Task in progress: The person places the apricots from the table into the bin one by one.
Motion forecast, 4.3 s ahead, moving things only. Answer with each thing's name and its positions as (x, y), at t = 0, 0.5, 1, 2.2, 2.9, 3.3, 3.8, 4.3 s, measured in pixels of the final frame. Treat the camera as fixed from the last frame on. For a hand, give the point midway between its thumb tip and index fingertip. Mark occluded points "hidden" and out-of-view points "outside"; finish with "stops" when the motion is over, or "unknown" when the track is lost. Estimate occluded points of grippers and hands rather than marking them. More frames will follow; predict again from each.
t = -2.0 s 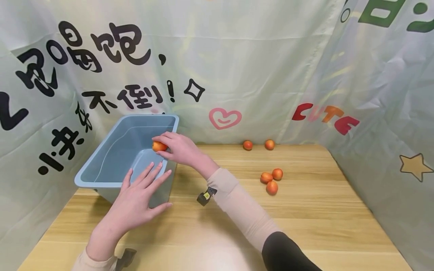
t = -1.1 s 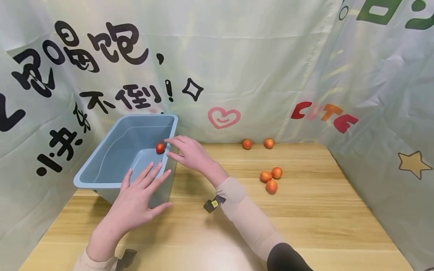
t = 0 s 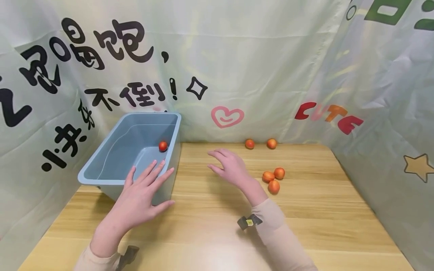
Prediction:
small orange-red apricot: (274, 187) (274, 187) (274, 187) (274, 187) (274, 186) (275, 184) (275, 179) (262, 172)
right hand: (211, 160) (234, 162) (254, 166) (278, 181) (277, 186) (278, 185) (277, 179) (264, 173)

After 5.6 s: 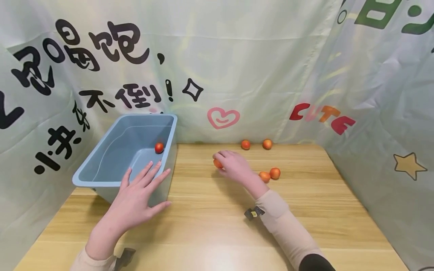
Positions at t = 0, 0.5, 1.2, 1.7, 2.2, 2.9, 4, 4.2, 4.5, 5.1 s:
small orange-red apricot: (218, 163) (206, 156) (192, 146) (180, 140) (163, 140) (159, 148) (150, 148) stops
right hand: (220, 164) (208, 157) (193, 147) (180, 140) (163, 141) (156, 148) (173, 152) (180, 154) (193, 157) (218, 161)

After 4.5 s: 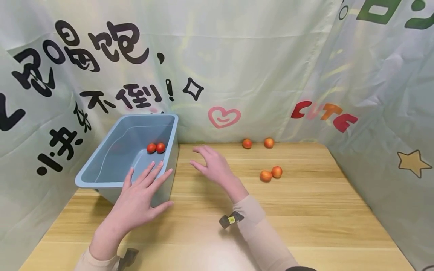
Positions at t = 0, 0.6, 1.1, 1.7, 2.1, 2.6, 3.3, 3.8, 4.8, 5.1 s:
small orange-red apricot: (266, 176) (266, 176) (266, 176) (266, 176) (266, 176) (265, 175) (263, 180) (260, 180) (235, 172) (230, 168)
right hand: (194, 156) (219, 160) (238, 164) (255, 169) (263, 171) (266, 174) (266, 179) (261, 179) (236, 173) (231, 169)

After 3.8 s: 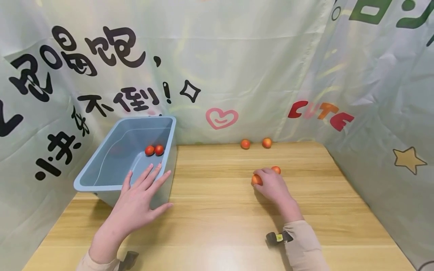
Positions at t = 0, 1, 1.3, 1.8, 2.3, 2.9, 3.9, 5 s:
small orange-red apricot: (257, 180) (233, 172) (228, 169) (221, 165) (207, 163) (193, 158) (173, 146) (160, 145)
right hand: (259, 179) (235, 173) (229, 170) (222, 165) (208, 164) (195, 159) (173, 147) (159, 146)

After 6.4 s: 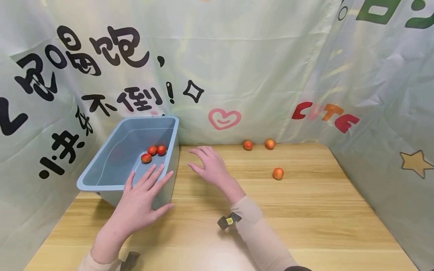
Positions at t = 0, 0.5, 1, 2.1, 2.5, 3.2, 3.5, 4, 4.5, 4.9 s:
small orange-red apricot: (278, 173) (278, 173) (278, 173) (278, 173) (278, 173) (275, 172) (266, 171) (254, 169) (238, 171) (228, 173)
right hand: (192, 158) (211, 160) (229, 161) (272, 162) (278, 167) (276, 172) (267, 171) (254, 169) (239, 171) (228, 173)

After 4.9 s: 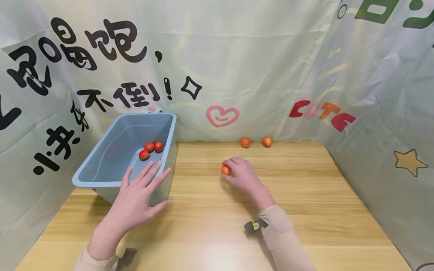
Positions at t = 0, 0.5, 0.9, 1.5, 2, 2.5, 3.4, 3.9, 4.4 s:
small orange-red apricot: (226, 170) (214, 170) (207, 164) (194, 155) (183, 145) (167, 140) (159, 158) hidden hidden
right hand: (226, 171) (213, 170) (206, 165) (193, 156) (181, 146) (165, 141) (157, 143) (157, 143) (167, 142)

